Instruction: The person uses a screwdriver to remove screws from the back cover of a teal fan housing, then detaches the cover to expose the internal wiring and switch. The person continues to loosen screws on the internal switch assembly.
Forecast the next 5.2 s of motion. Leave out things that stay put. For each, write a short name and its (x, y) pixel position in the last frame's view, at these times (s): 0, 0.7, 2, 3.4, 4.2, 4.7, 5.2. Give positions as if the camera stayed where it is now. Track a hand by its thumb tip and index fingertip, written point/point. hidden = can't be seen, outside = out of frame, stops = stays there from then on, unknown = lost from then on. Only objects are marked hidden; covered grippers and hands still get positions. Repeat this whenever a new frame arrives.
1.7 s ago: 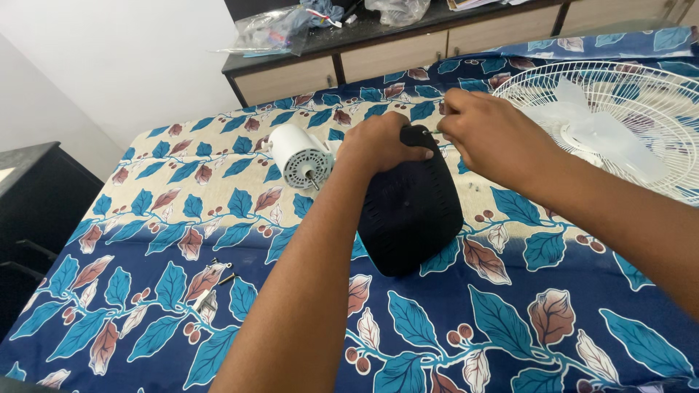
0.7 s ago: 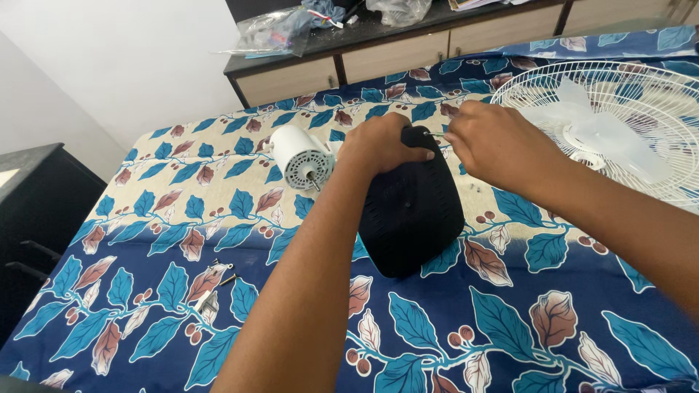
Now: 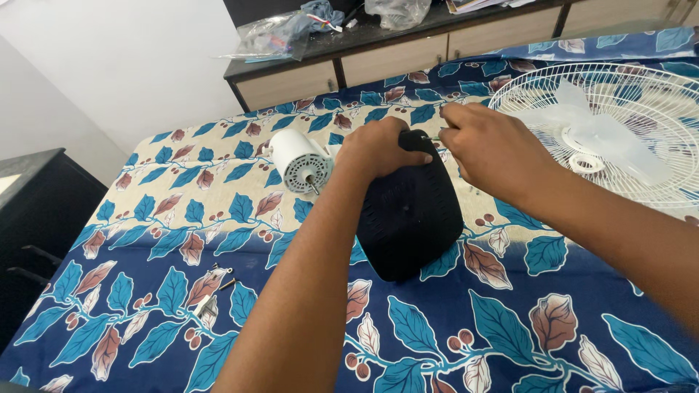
green-handled screwdriver: (437, 139) (437, 140) (440, 160) (490, 174) (496, 184) (495, 170) (399, 135)
teal fan housing with white motor: (325, 164) (325, 164) (325, 165) (325, 163) (347, 153) (341, 148) (342, 147)
black base cover: (410, 207) (409, 208) (411, 210) (410, 207) (399, 196) (397, 184) (399, 186)
small silver screw: (423, 138) (423, 139) (424, 139) hidden (470, 188) (470, 188) hidden
small silver screw: hidden hidden hidden hidden (343, 168) (344, 168) (353, 147)
left hand: (429, 164)/(404, 134) (428, 165)/(403, 137) (427, 161)/(406, 145) (430, 163)/(404, 129) (374, 201)/(354, 176) (376, 191)/(351, 172) (393, 207)/(342, 165)
right hand: (459, 150)/(454, 145) (465, 152)/(454, 141) (429, 150)/(431, 137) (468, 175)/(472, 173) (480, 183)/(492, 179) (491, 178)/(487, 162) (382, 140)/(382, 137)

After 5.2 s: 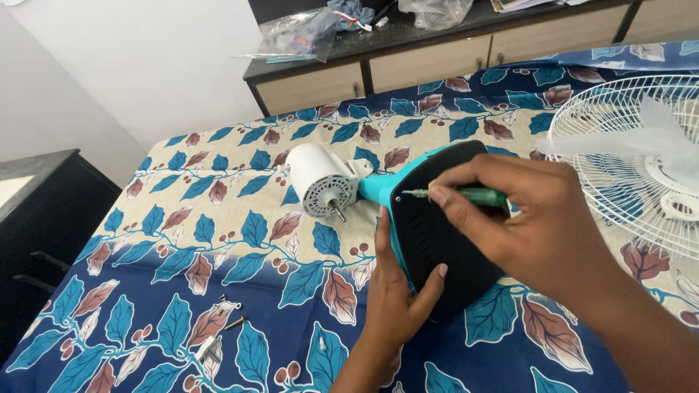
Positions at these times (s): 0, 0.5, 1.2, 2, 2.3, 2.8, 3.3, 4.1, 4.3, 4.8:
green-handled screwdriver: (464, 195) (457, 197) (461, 183) (452, 192) (454, 188) (452, 193) (440, 207) (435, 200) (425, 201) (424, 203)
black base cover: (450, 242) (444, 238) (453, 233) (448, 235) (451, 234) (451, 231) (440, 223) (434, 229) (436, 231) (428, 239)
right hand: (441, 202)/(439, 194) (437, 200)/(435, 196) (457, 194)/(451, 176) (447, 205)/(440, 188) (447, 200)/(440, 183) (458, 209)/(437, 193) (429, 221)/(437, 200) (440, 213)/(450, 187) (434, 217)/(440, 196) (421, 229)/(433, 195)

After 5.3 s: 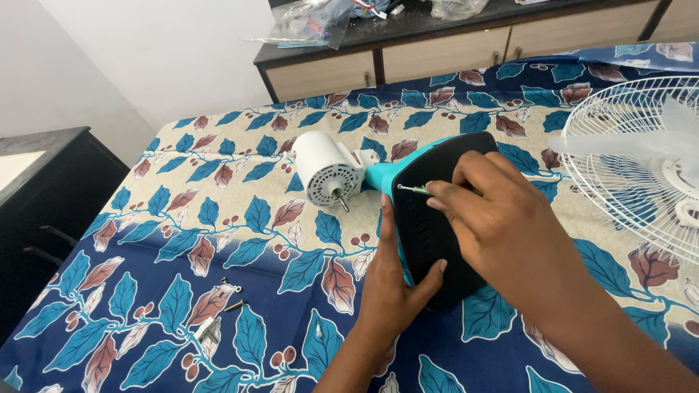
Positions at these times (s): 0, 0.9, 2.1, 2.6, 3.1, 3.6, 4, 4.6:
black base cover: (437, 223) (432, 223) (429, 222) (422, 227) (428, 225) (437, 222) stops
right hand: (435, 210)/(434, 189) (435, 209)/(448, 206) (435, 212)/(445, 206) (429, 219)/(441, 191) (435, 216)/(434, 190) stops

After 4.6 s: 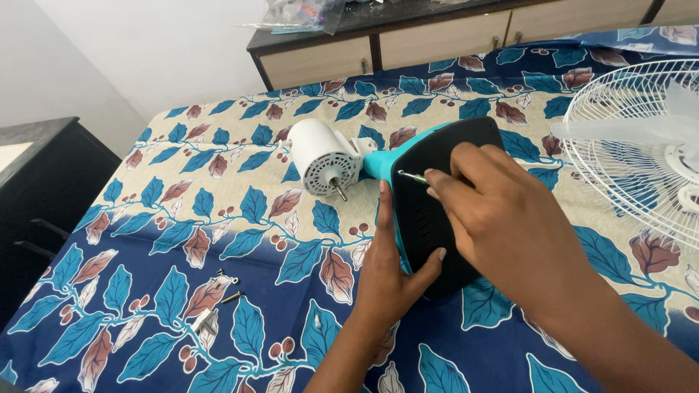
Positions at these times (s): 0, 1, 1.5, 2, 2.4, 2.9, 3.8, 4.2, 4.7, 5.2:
green-handled screwdriver: (421, 179) (421, 182) (421, 184) (417, 184) (419, 184) (425, 217) (471, 194) (570, 227) (573, 217) (543, 215)
teal fan housing with white motor: (379, 164) (379, 165) (379, 164) (379, 166) (380, 165) (380, 168) (382, 166) (379, 170) (381, 167) (372, 188)
black base cover: (435, 213) (428, 215) (422, 217) (429, 214) (427, 212) (428, 204) (445, 220) (450, 213) (454, 214) (459, 218)
small silver screw: (401, 172) (401, 175) (401, 173) (400, 174) (400, 175) (403, 178) (446, 162) (540, 229) hidden hidden
left hand: (441, 255)/(378, 183) (441, 256)/(378, 184) (441, 257)/(378, 184) (440, 255)/(377, 184) (440, 255)/(378, 183) (442, 260)/(381, 188) (443, 258)/(382, 185) (420, 245)/(374, 184) (415, 234)/(372, 178) (450, 190)/(430, 136)
right hand: (442, 203)/(433, 175) (434, 201)/(452, 199) (426, 208)/(437, 184) (436, 198)/(433, 183) (443, 205)/(438, 181) (403, 203)/(414, 175) (457, 178)/(463, 165) (552, 226)/(558, 216) (552, 223)/(567, 210) (552, 224)/(553, 217)

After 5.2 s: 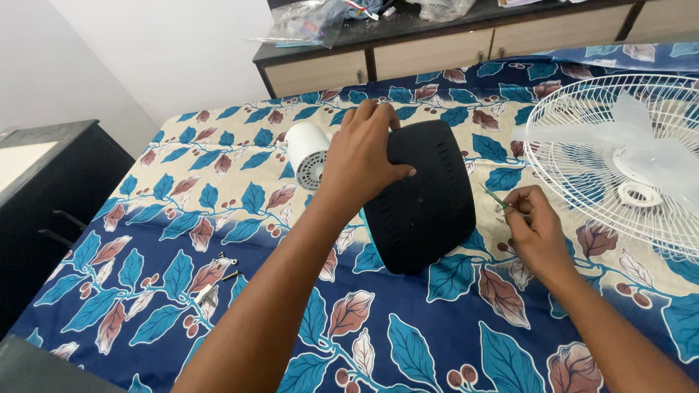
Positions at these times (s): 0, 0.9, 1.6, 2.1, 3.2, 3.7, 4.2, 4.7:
green-handled screwdriver: (500, 202) (436, 69) (385, 85) (414, 123) (585, 177) (521, 217) (514, 219) (514, 220)
teal fan housing with white motor: (349, 175) (353, 172) (356, 165) (359, 160) (402, 193) (402, 193) (406, 191) (386, 173)
black base cover: (418, 198) (414, 199) (416, 196) (416, 203) (506, 328) (504, 336) (509, 342) (509, 342)
left hand: (411, 174)/(394, 127) (372, 134)/(390, 140) (344, 125)/(391, 136) (347, 132)/(388, 138) (468, 385)/(483, 371) outside (396, 210)/(369, 182) (446, 209)/(461, 189)
right hand: (507, 209)/(509, 204) (428, 61)/(425, 73) (367, 79)/(380, 85) (396, 135)/(398, 127) (563, 172)/(553, 186) (510, 223)/(515, 213) (511, 226)/(508, 214) (508, 225)/(510, 217)

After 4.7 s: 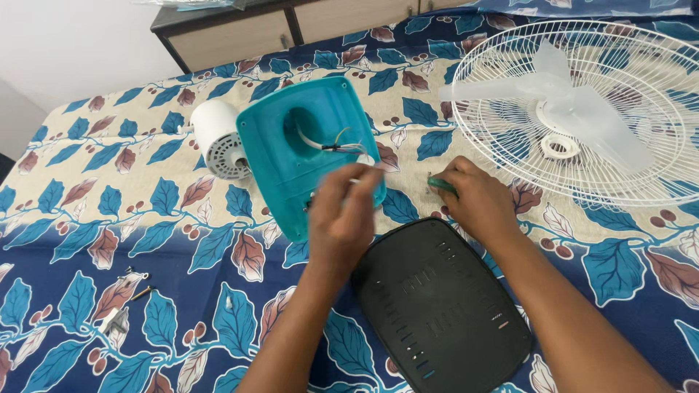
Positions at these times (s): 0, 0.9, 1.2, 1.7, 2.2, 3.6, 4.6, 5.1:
green-handled screwdriver: (441, 184) (439, 184) (437, 182) (460, 179) (457, 175) (436, 181) (441, 226) (462, 209)
left hand: (364, 186)/(373, 164) (413, 195)/(413, 176) (410, 193)/(410, 176) (416, 194)/(422, 177) (418, 190)/(429, 177) (388, 227)/(390, 203) (403, 261)/(402, 218) (387, 214)/(381, 190)
right hand: (437, 191)/(438, 183) (438, 192)/(434, 182) (435, 190)/(439, 180) (439, 190)/(440, 184) (446, 181)/(446, 170) (431, 186)/(430, 176) (425, 252)/(430, 236) (443, 227)/(460, 219)

